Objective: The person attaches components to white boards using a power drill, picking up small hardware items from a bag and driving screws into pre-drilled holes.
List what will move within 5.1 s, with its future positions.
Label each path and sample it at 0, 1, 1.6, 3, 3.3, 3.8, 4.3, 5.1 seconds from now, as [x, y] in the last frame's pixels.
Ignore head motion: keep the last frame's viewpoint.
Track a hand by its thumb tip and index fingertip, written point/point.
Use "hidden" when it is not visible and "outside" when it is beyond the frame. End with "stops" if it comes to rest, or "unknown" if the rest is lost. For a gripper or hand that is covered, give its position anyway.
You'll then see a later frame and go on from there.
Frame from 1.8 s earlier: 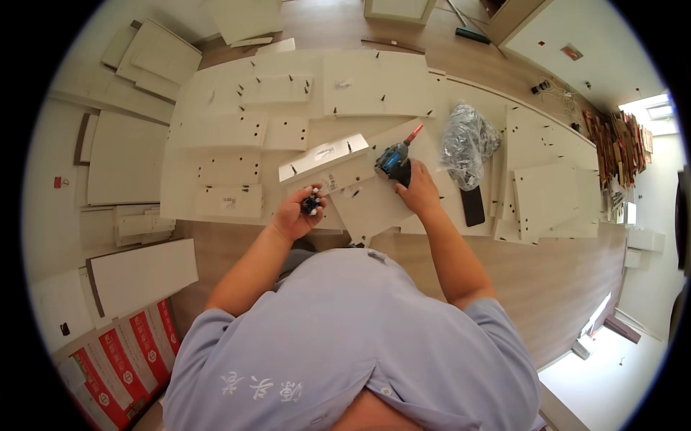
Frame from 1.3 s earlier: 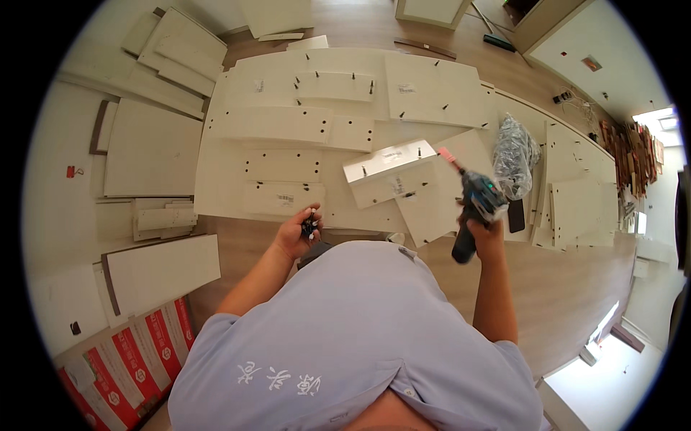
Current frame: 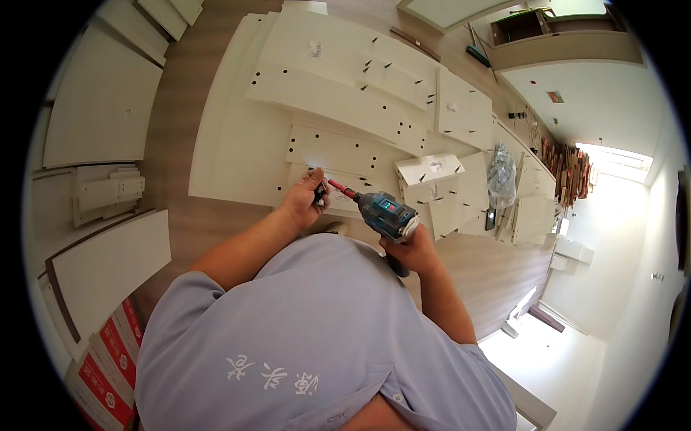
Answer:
blue and black cordless drill: [387, 217] [353, 185] [350, 175] [357, 183] [347, 167] [330, 144] [317, 141] [343, 162]
handful of black connector screws: [320, 193] [290, 182] [295, 179] [292, 176] [293, 158] [283, 157] [281, 162] [278, 170]
left hand: [318, 167]/[318, 175] [300, 189]/[289, 186] [304, 187]/[292, 184] [299, 180]/[307, 168] [302, 162]/[308, 148] [283, 160]/[288, 151] [286, 166]/[294, 154] [273, 146]/[287, 149]
right hand: [381, 243]/[381, 225] [354, 209]/[358, 199] [353, 200]/[353, 191] [356, 208]/[351, 198] [345, 192]/[345, 185] [331, 167]/[336, 161] [323, 166]/[327, 155] [342, 189]/[340, 182]

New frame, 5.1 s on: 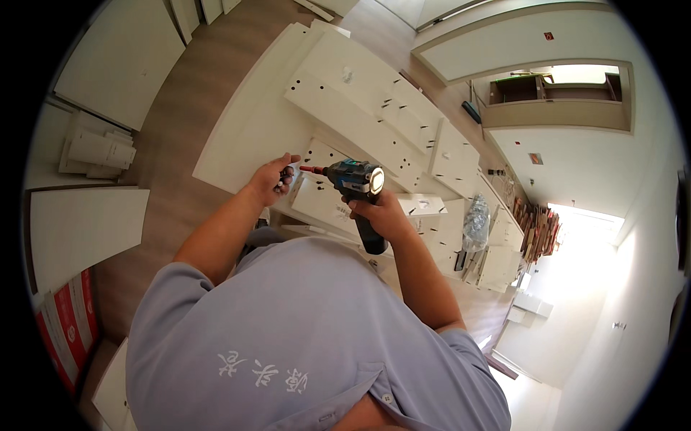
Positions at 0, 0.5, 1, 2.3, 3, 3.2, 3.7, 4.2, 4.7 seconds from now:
blue and black cordless drill: [356, 181] [362, 189] [362, 186] [353, 149] [404, 228] [399, 224] [387, 202] [361, 158] [358, 156]
handful of black connector screws: [285, 177] [300, 175] [312, 180] [297, 162] [327, 170] [335, 173] [324, 178] hidden hidden
left hand: [286, 153]/[298, 159] [300, 147]/[312, 154] [313, 153]/[324, 159] [300, 169]/[295, 160] [342, 168]/[335, 166] [342, 164]/[342, 169] [333, 166]/[332, 168] [305, 174]/[295, 167] [304, 173]/[297, 164]
right hand: [351, 205]/[349, 199] [354, 211]/[351, 201] [353, 206]/[354, 198] [358, 174]/[360, 165] [392, 243]/[393, 230] [387, 240]/[386, 227] [377, 217]/[376, 208] [361, 177]/[366, 169] [358, 177]/[363, 168]

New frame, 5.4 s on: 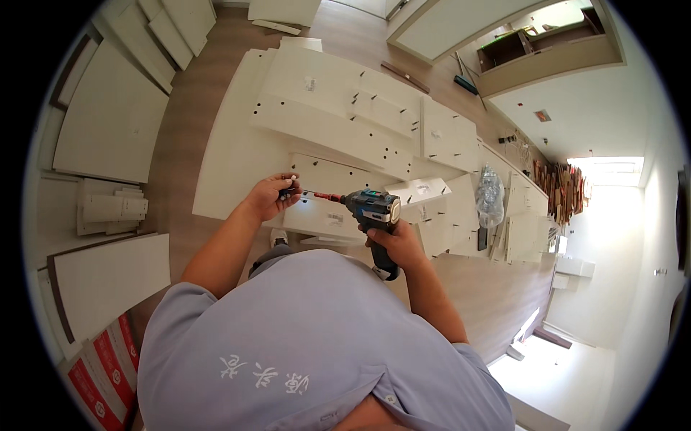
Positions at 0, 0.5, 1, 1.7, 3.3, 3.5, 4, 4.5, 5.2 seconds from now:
blue and black cordless drill: [374, 211] [388, 216] [396, 202] [376, 168] [406, 202] [403, 194] [392, 186] [408, 193] [405, 200]
handful of black connector screws: [288, 192] [317, 192] [329, 197] [316, 176] hidden hidden hidden [337, 191] hidden
left hand: [287, 177]/[294, 178] [318, 177]/[322, 179] [336, 188]/[340, 188] [320, 177]/[322, 178] [340, 178]/[342, 182] [335, 177]/[337, 182] [338, 179]/[339, 185] [337, 192]/[343, 190] [331, 190]/[331, 183]
right hand: [370, 233]/[366, 219] [382, 237]/[379, 221] [388, 219]/[386, 209] [376, 189]/[380, 182] [398, 217]/[398, 215] [396, 210]/[400, 207] [389, 203]/[393, 200] [404, 211]/[401, 208] [397, 217]/[397, 214]

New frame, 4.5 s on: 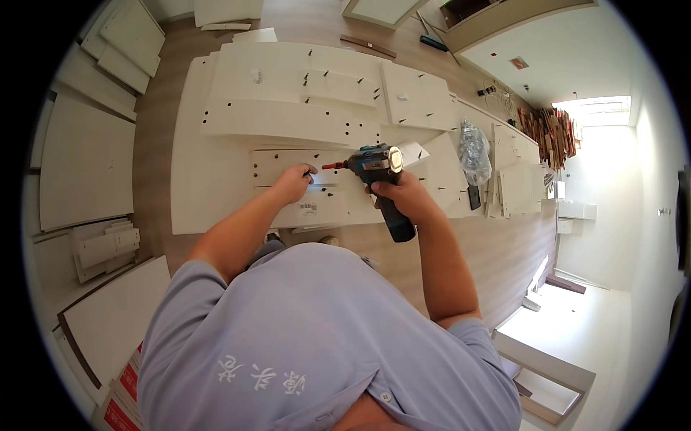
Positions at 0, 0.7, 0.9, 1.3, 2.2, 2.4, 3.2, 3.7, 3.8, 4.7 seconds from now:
blue and black cordless drill: [376, 167] [377, 174] [370, 172] [362, 167] [363, 166] [390, 192] [425, 201] [405, 172] [402, 162] [377, 122]
handful of black connector screws: [309, 177] hidden hidden hidden hidden hidden [351, 192] [310, 158] [288, 125] hidden
left hand: [309, 178]/[315, 175] [302, 177]/[301, 170] [304, 182]/[299, 174] [304, 184]/[301, 175] [302, 181]/[297, 171] [301, 177]/[296, 170] [347, 173]/[355, 180] [321, 144]/[316, 148] [303, 126]/[295, 124] [283, 119]/[274, 107]
right hand: [375, 186]/[372, 183] [371, 193]/[372, 190] [368, 192]/[372, 186] [365, 189]/[369, 180] [365, 188]/[371, 180] [387, 212]/[387, 204] [424, 221]/[420, 210] [402, 192]/[397, 185] [396, 179]/[393, 175] [378, 144]/[380, 137]

